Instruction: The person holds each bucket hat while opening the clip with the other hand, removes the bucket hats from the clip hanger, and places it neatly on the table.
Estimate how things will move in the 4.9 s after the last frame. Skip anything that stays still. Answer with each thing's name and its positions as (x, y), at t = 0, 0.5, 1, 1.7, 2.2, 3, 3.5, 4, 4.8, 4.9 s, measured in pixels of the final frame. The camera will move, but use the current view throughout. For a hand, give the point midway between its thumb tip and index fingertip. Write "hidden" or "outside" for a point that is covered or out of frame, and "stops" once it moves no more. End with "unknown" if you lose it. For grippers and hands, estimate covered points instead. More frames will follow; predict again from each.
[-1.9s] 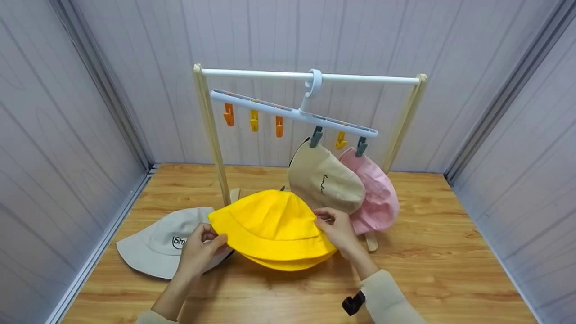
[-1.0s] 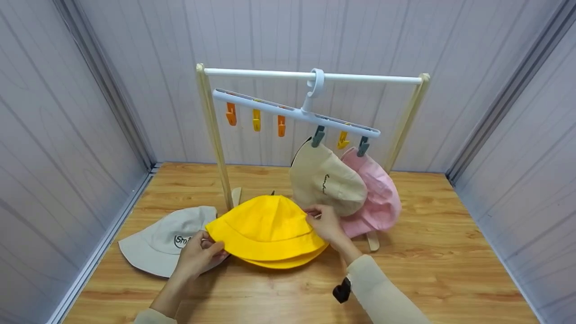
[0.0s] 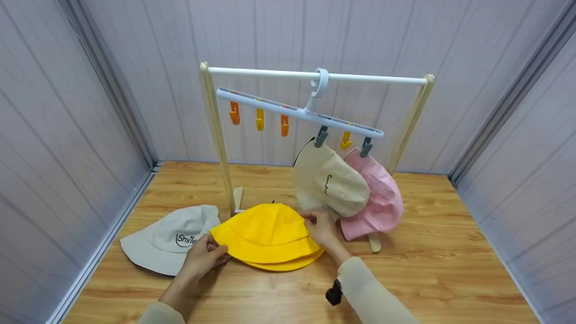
left hand: (221, 244) (221, 246) (221, 245) (221, 245) (220, 247) (220, 246) (214, 242) (208, 237) (224, 213) (227, 209)
right hand: (300, 216) (298, 224) (299, 226) (299, 227) (301, 229) (301, 230) (302, 229) (309, 222) (328, 192) (330, 188)

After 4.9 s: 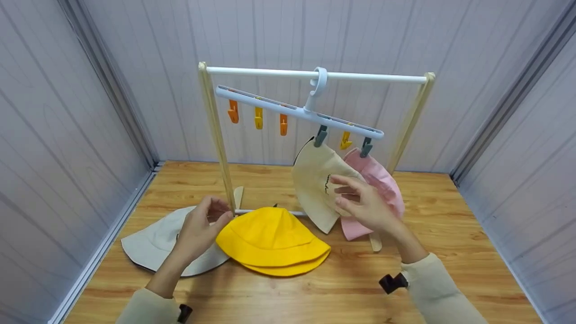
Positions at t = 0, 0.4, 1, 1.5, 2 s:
left hand: (227, 209) (241, 195) (272, 175) (288, 162) (295, 152)
right hand: (330, 187) (339, 173) (351, 160) stops

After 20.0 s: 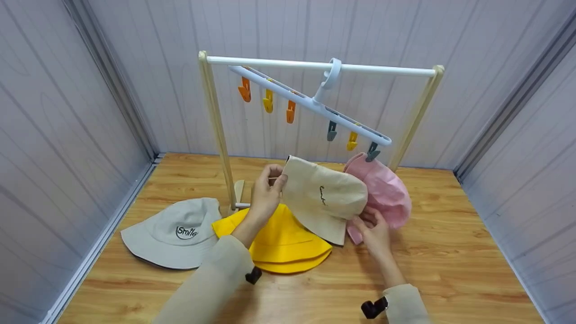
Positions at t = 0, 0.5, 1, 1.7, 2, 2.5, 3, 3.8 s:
beige bucket hat with script lettering: (322, 197) (323, 197) (330, 199) (341, 210) (345, 216) (352, 235) (357, 249) (359, 255)
left hand: (283, 173) (282, 173) (287, 176) (294, 193) (297, 201) (300, 221) (305, 240) (307, 249)
right hand: (355, 211) (355, 212) (365, 211) (381, 211) (387, 214) (393, 229) (395, 236) (389, 236)

